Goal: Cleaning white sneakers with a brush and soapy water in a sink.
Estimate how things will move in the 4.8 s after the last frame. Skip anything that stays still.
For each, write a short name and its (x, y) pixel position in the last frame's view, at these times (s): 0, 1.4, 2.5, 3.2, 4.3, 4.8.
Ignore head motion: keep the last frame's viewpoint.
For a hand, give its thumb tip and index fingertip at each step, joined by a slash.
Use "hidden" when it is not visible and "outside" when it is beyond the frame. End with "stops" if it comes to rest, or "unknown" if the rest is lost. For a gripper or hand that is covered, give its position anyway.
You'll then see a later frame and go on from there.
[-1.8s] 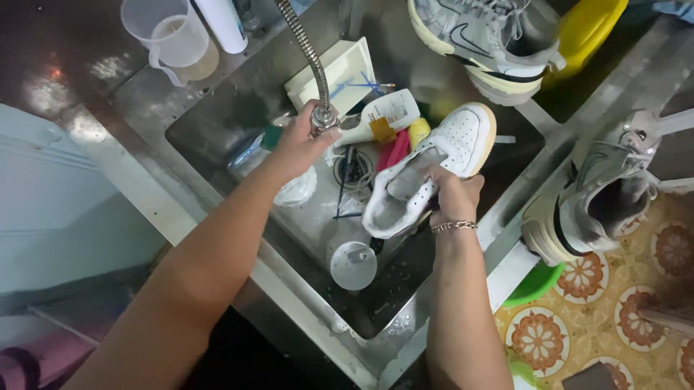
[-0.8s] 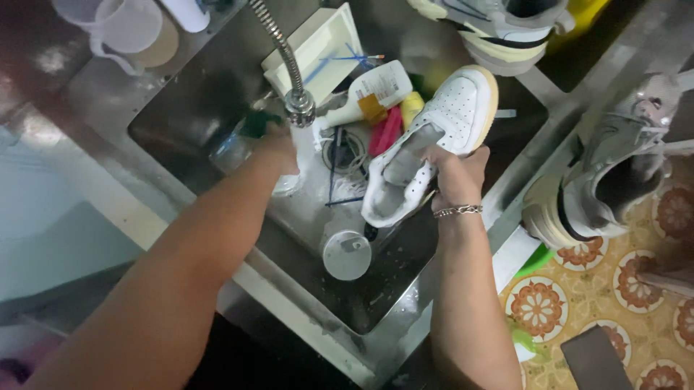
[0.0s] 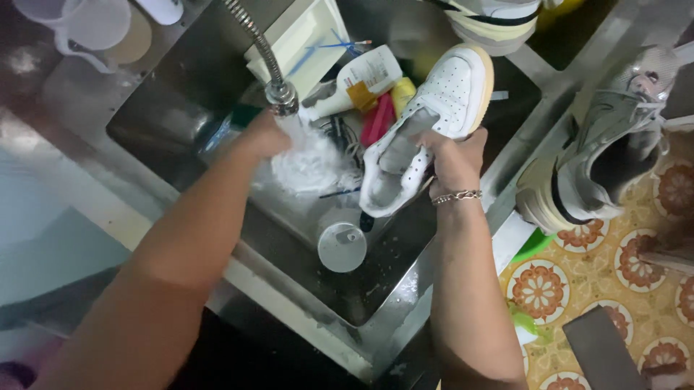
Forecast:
white sneaker with gum sole: (428, 128) (329, 134) (320, 107) (369, 120) (390, 136) (393, 122)
left hand: (286, 154)/(286, 148) (292, 125)/(297, 135) (260, 99)/(265, 109) (326, 147)/(302, 115) (313, 94)/(312, 91) (288, 64)/(314, 70)
right hand: (423, 137)/(454, 121) (332, 131)/(336, 121) (309, 144)/(320, 115) (354, 140)/(354, 137) (408, 148)/(440, 136) (391, 131)/(424, 118)

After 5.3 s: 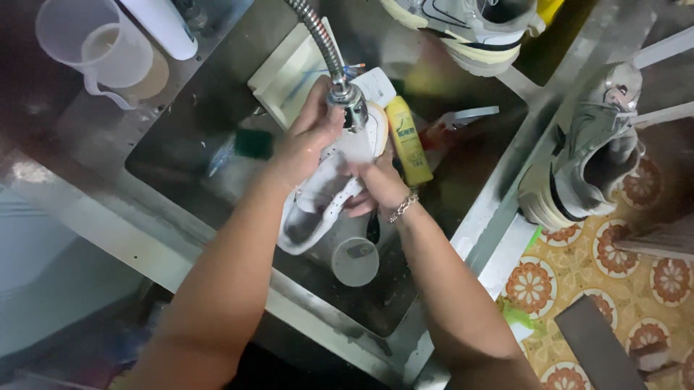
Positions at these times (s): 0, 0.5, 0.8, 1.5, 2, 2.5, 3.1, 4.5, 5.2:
white sneaker with gum sole: (331, 184) (346, 178) (362, 172) (400, 142) (421, 133) (425, 141) (385, 172) (145, 159) (297, 176)
clear plastic measuring jug with handle: (123, 63) (123, 63) (123, 63) (123, 63) (123, 63) (123, 63) (123, 63) (191, 83) (438, 252)
left hand: (337, 107)/(347, 82) (333, 130)/(347, 109) (341, 126)/(357, 115) (341, 127)/(355, 119) (344, 125)/(351, 114) (339, 109)/(343, 104) (347, 146)/(357, 172) (135, 214)/(165, 158) (276, 232)/(238, 149)
right hand: (349, 168)/(347, 164) (365, 154)/(365, 153) (379, 158)/(383, 153) (414, 148)/(431, 140) (436, 145)/(462, 129) (410, 174)/(455, 133) (395, 159)/(421, 107) (223, 109)/(236, 99) (436, 277)/(465, 285)

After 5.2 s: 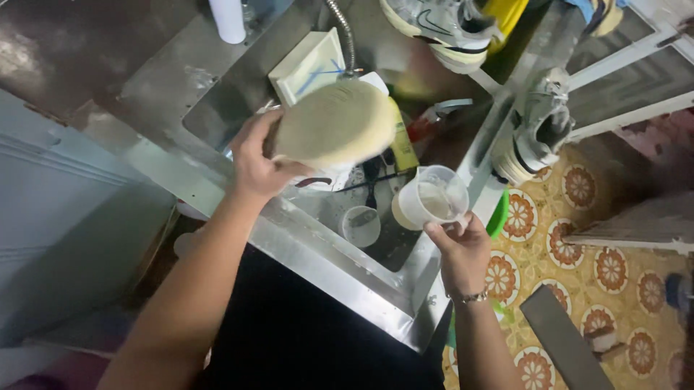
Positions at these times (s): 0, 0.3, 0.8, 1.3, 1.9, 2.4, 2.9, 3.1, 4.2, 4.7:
white sneaker with gum sole: (331, 132) (287, 121) (295, 123) (256, 116) (251, 120) (247, 119) (248, 119) (247, 119) (247, 128) (194, 164)
clear plastic measuring jug with handle: (432, 199) (439, 227) (404, 219) (388, 203) (385, 203) (387, 197) (383, 195) (383, 194) (374, 151) (250, 84)
left hand: (315, 173)/(284, 114) (267, 159)/(272, 129) (288, 162)/(288, 143) (275, 154)/(259, 131) (256, 153)/(258, 129) (249, 154)/(253, 126) (246, 154)/(257, 123) (239, 152)/(260, 121) (220, 145)/(263, 122) (164, 165)/(246, 163)
right hand: (429, 227)/(452, 230) (432, 257)/(451, 227) (394, 249)/(419, 208) (377, 232)/(402, 193) (372, 234)/(403, 189) (373, 228)/(409, 202) (370, 227)/(413, 212) (370, 225)/(414, 213) (384, 173)/(396, 173) (272, 100)/(282, 97)

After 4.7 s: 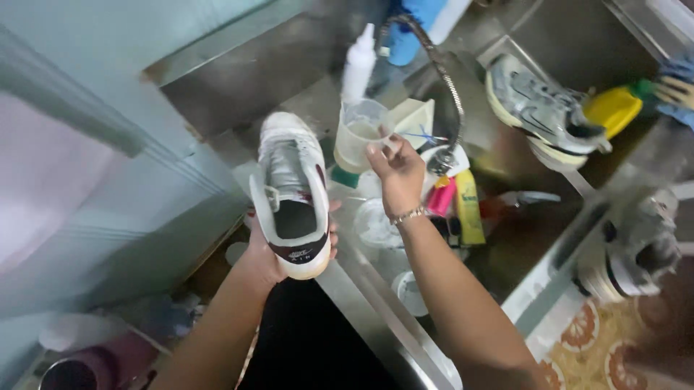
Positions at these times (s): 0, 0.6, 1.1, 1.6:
white sneaker with gum sole: (291, 195) (272, 211) (263, 204) (273, 195)
clear plastic measuring jug with handle: (361, 135) (333, 100) (324, 104) (324, 104)
left hand: (266, 190)/(335, 206) (256, 205)/(301, 222) (249, 213)/(279, 232) (201, 173)/(245, 187)
right hand: (371, 151)/(382, 150) (332, 134)/(366, 115) (293, 248)/(296, 186) (283, 228)/(292, 201)

